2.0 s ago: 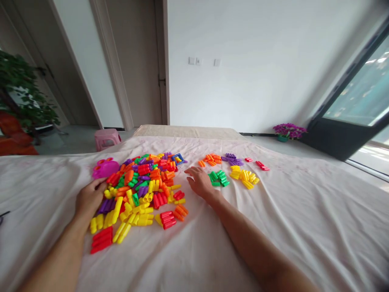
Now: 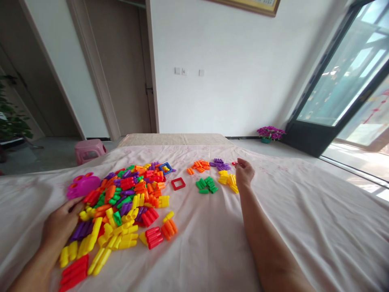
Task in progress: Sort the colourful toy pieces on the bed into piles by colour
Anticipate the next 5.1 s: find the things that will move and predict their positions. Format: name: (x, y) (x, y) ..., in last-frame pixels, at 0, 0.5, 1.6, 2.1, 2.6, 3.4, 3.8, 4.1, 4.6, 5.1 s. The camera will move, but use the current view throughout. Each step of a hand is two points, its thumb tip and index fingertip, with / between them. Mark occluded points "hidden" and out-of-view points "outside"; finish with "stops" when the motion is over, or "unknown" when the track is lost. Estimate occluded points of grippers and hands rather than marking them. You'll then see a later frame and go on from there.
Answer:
small red tube block: (241, 167) (248, 174) stops
right hand: (237, 164)/(237, 159) (179, 189)/(175, 187) (188, 176)/(184, 169) (189, 177)/(185, 173) (172, 215)/(166, 213) (209, 170)/(208, 169) (235, 171)/(232, 167) (206, 174)/(202, 173) (166, 210)/(164, 200) (168, 210)/(169, 200)

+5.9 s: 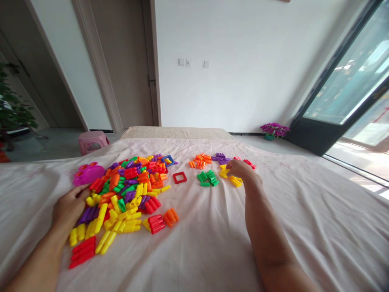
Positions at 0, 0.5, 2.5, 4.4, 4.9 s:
right hand: (229, 175)/(226, 169) (192, 180)/(187, 177) (159, 198)/(148, 197) (229, 168)/(226, 166) (185, 178)/(179, 180)

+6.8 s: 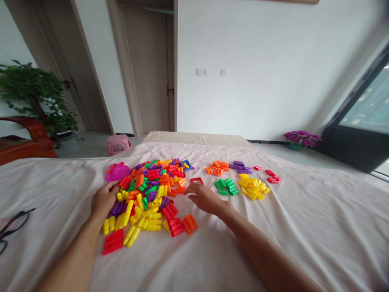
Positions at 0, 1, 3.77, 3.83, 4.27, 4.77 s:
orange three-tube block: (190, 224) (190, 224) (190, 224) (190, 224) (189, 204) (223, 166)
small orange tube block: (181, 191) (211, 172) hidden hidden hidden hidden
right hand: (190, 197)/(183, 195) (210, 175)/(208, 169) (193, 215)/(188, 206) (192, 222)/(187, 212) (193, 211)/(192, 202) (231, 170)/(228, 163)

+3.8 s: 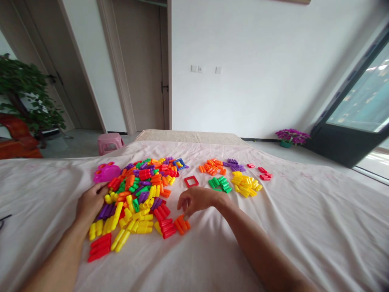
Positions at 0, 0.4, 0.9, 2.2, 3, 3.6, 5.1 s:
orange three-tube block: (182, 225) (182, 203) (217, 164) (217, 165) hidden hidden hidden
red four-tube block: (168, 228) (168, 228) (168, 228) (168, 228) (168, 228) (167, 229) (253, 159)
orange two-tube block: (166, 193) (166, 193) (166, 193) (169, 190) (213, 169) (209, 178) (209, 178)
right hand: (185, 222)/(180, 211) (186, 211)/(185, 202) (225, 168)/(222, 161) (175, 198)/(169, 197) (214, 171)/(207, 165) (170, 236)/(167, 222) (248, 166)/(248, 158)

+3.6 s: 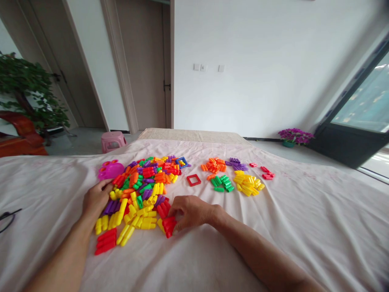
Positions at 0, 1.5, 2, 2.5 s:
red four-tube block: (170, 225) (256, 159) stops
right hand: (173, 233)/(170, 219) (251, 165)/(250, 157) (207, 175)/(200, 174) (189, 185)/(188, 184)

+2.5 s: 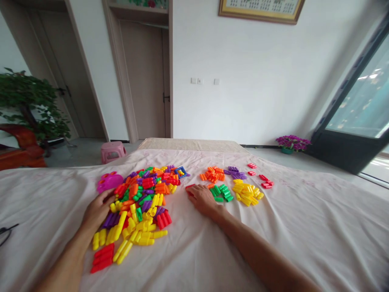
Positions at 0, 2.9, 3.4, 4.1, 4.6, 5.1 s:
pink crab-shaped toy plate: (110, 182) (254, 168) (265, 169) (198, 176) (139, 184) (87, 192)
right hand: (188, 195)/(186, 195) (267, 168)/(256, 166) (280, 173)/(267, 170) (215, 179)/(211, 176) (185, 192)/(181, 188) (172, 182)/(170, 181)

